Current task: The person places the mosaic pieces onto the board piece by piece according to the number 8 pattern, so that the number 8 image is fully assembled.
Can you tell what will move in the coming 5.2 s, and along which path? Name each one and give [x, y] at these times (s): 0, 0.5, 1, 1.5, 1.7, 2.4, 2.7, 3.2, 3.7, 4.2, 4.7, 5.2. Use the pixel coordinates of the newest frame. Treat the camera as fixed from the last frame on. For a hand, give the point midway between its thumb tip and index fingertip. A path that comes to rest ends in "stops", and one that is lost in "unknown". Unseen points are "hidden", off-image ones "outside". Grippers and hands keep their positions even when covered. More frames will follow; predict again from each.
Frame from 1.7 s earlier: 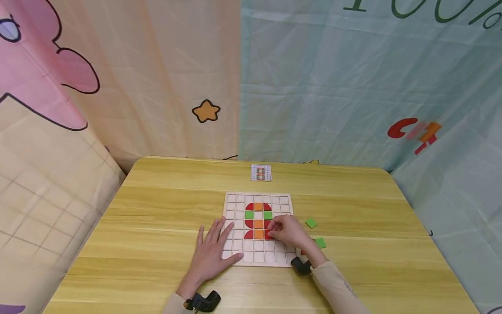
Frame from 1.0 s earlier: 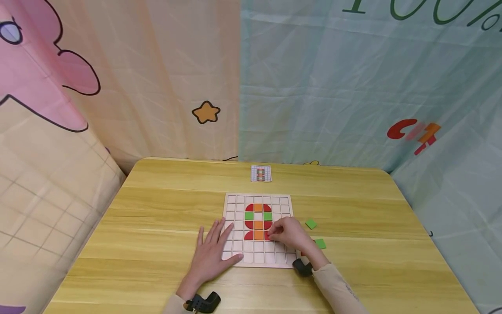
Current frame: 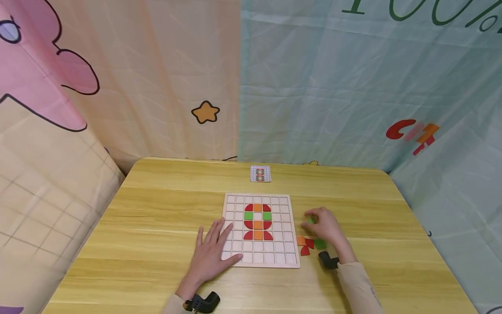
green square tile: [309, 224] [309, 224] [308, 226] [308, 227] [307, 227] [303, 231] [297, 229] [264, 239] [250, 243] stops
right hand: [303, 220] [304, 225] [307, 229] [306, 230] [306, 230] [305, 231] [298, 231] [264, 240] [248, 243] [246, 246] stops

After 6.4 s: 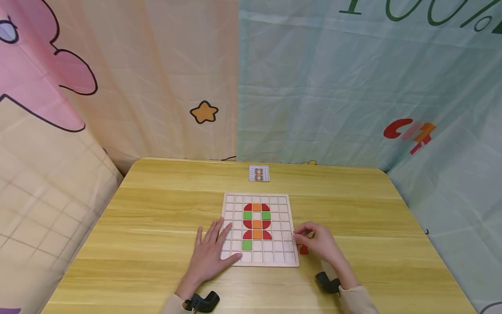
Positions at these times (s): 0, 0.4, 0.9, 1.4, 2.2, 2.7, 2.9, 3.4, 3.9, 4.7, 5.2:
green square tile: [318, 243] [318, 243] [319, 244] [319, 243] [320, 239] [292, 237] [277, 240] [268, 243] stops
right hand: [293, 238] [309, 237] [314, 246] [315, 245] [317, 241] [290, 239] [276, 243] [267, 243] [266, 247] [291, 241] [306, 248]

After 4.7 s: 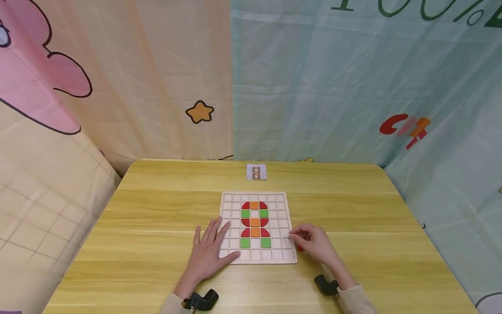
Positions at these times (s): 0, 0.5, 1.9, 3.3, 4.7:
red quarter-circle tile: [306, 239] [306, 238] [306, 235] [247, 254] [246, 253]
right hand: [289, 239] [304, 245] [305, 240] [245, 256] [244, 257]

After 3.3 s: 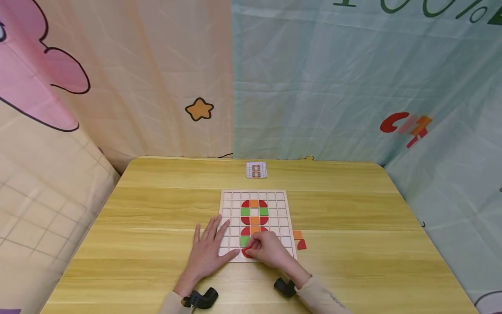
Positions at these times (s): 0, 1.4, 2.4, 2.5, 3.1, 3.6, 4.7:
orange square tile: [297, 235] [297, 235] [297, 235] [297, 235] [298, 235] [298, 235] [284, 240]
right hand: [244, 254] [243, 255] [277, 243] [283, 239] [294, 238] [296, 238] [283, 241]

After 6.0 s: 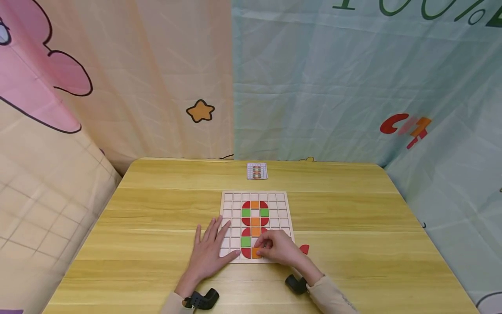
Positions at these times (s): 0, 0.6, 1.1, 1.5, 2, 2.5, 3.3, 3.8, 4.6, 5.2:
red quarter-circle tile: [305, 249] [305, 249] [305, 249] [305, 249] [305, 249] [304, 249] [304, 248] [306, 243] [268, 249] [266, 252]
right hand: [254, 253] [254, 255] [253, 256] [255, 256] [282, 252] [300, 253] [301, 251] [302, 247] [266, 251] [265, 253]

